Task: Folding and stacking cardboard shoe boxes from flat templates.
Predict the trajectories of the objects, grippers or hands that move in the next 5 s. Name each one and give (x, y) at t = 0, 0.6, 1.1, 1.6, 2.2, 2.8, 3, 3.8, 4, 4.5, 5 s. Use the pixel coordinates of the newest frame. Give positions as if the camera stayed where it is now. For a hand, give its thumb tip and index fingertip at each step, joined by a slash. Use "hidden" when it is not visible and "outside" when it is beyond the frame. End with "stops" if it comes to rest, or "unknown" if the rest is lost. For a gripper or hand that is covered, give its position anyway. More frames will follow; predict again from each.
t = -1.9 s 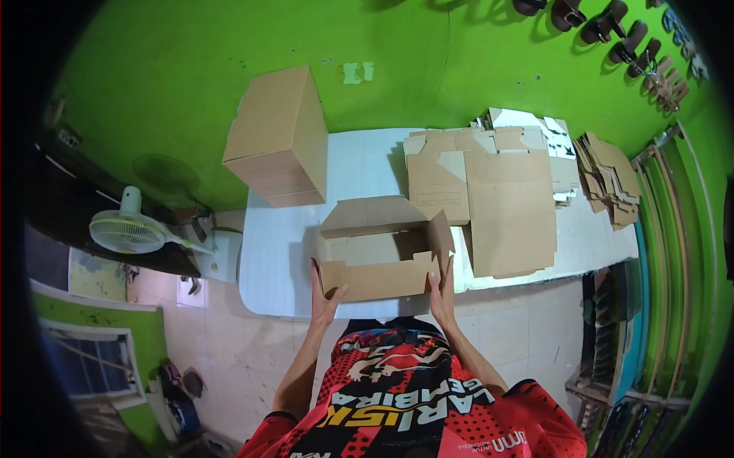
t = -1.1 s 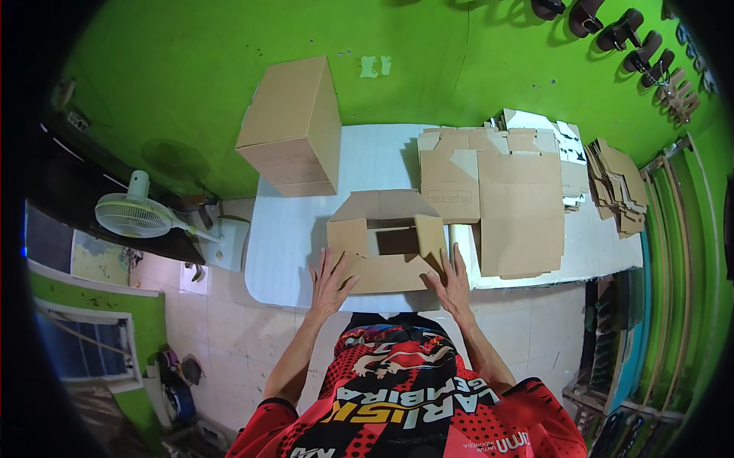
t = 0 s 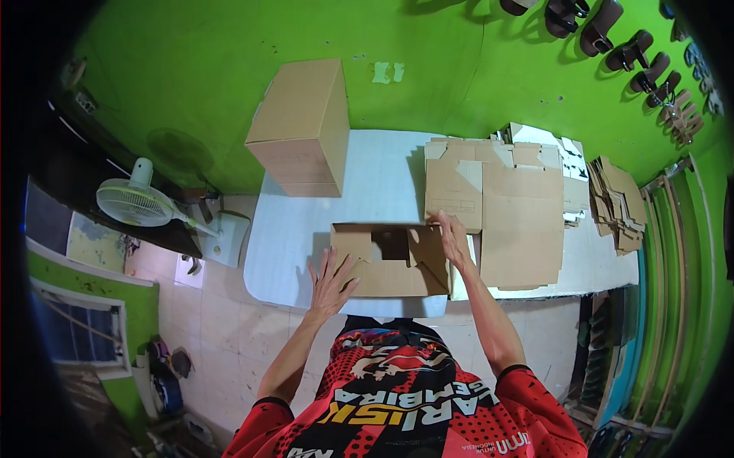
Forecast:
brown cardboard shoe box: (389, 260) (390, 261) (388, 261) (389, 261) (391, 261) (384, 261) (390, 260) (383, 262) (385, 243) (390, 251) (393, 250)
left hand: (357, 283)/(350, 257) (377, 298)/(371, 276) (415, 301)/(406, 269) (419, 301)/(413, 259) (418, 295)/(412, 251) (319, 241)/(337, 234) (336, 232)/(338, 236) (286, 294)/(278, 253) (289, 310)/(271, 261) (317, 285)/(315, 275) (338, 258)/(330, 247)
right hand: (440, 213)/(430, 213) (412, 252)/(422, 236) (410, 253)/(418, 233) (410, 252)/(416, 231) (421, 239)/(429, 216) (417, 241)/(436, 220) (434, 229)/(454, 222) (476, 283)/(491, 240) (481, 296)/(512, 251) (447, 289)/(457, 268) (440, 264)/(451, 249)

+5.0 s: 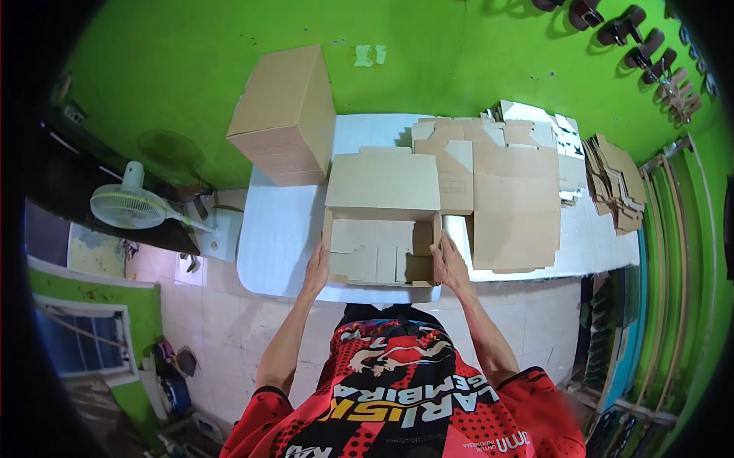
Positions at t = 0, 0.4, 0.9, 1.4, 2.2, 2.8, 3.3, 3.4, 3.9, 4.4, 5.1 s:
left hand: (327, 246)/(320, 235) (326, 254)/(317, 233) (325, 249)/(313, 230) (328, 207)/(331, 198) (328, 247)/(320, 237) (359, 294)/(351, 257) (357, 285)/(352, 262) (357, 284)/(352, 262) (356, 286)/(351, 258) (340, 268)/(315, 242) (357, 284)/(347, 250)
right hand: (432, 248)/(443, 231) (436, 283)/(432, 280) (436, 268)/(433, 249) (439, 210)/(435, 206) (439, 243)/(445, 236) (402, 294)/(403, 264) (406, 284)/(405, 262) (406, 284)/(405, 263) (407, 284)/(404, 261) (423, 265)/(441, 237) (423, 222)/(430, 202)

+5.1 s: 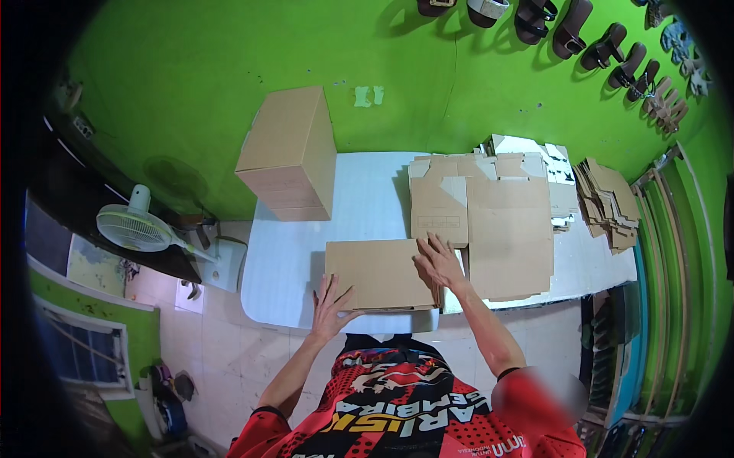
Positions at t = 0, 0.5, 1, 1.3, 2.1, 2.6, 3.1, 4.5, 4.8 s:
brown cardboard shoe box: (381, 275) (373, 274) (371, 263) (372, 261) (332, 127) (264, 119) (274, 113) (281, 115) (280, 114)
left hand: (359, 315)/(349, 283) (359, 320)/(332, 293) (362, 327)/(349, 307) (368, 321)/(356, 301) (300, 202)/(288, 172) (258, 169)/(242, 136) (261, 163)/(254, 132) (265, 166)/(247, 137) (264, 165)/(243, 137)
right hand: (421, 257)/(428, 237) (416, 320)/(421, 293) (420, 317)/(414, 294) (403, 318)/(393, 296) (359, 202)/(355, 179) (277, 165)/(260, 132) (277, 158)/(264, 134) (287, 157)/(285, 118) (289, 158)/(287, 118)

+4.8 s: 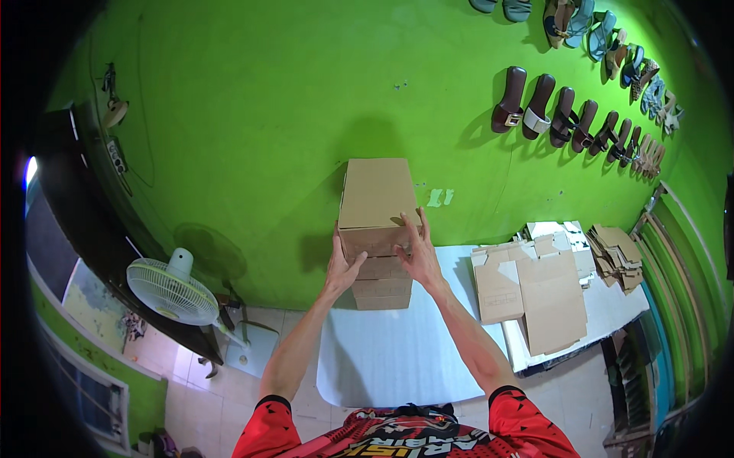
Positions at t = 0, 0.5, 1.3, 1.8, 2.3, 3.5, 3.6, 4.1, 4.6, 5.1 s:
brown cardboard shoe box template: (532, 293) (532, 293) (532, 293) (536, 288) (531, 286) (486, 340) (489, 340) (487, 340) (478, 340) (480, 341)
left hand: (363, 253)/(338, 224) (356, 246)/(328, 216) (444, 310)/(443, 279) (493, 338)/(492, 308) (488, 340)/(481, 315) (455, 362)/(427, 335) (459, 359)/(427, 333) (464, 334)/(429, 309) (408, 341)/(397, 343) (430, 358)/(405, 350)
right hand: (398, 248)/(405, 211) (389, 248)/(398, 213) (460, 293)/(474, 270) (527, 299)/(530, 278) (528, 285)/(529, 262) (463, 373)/(457, 363) (464, 372)/(459, 355) (515, 323)/(527, 302) (510, 342)/(516, 324) (471, 379)/(468, 351)

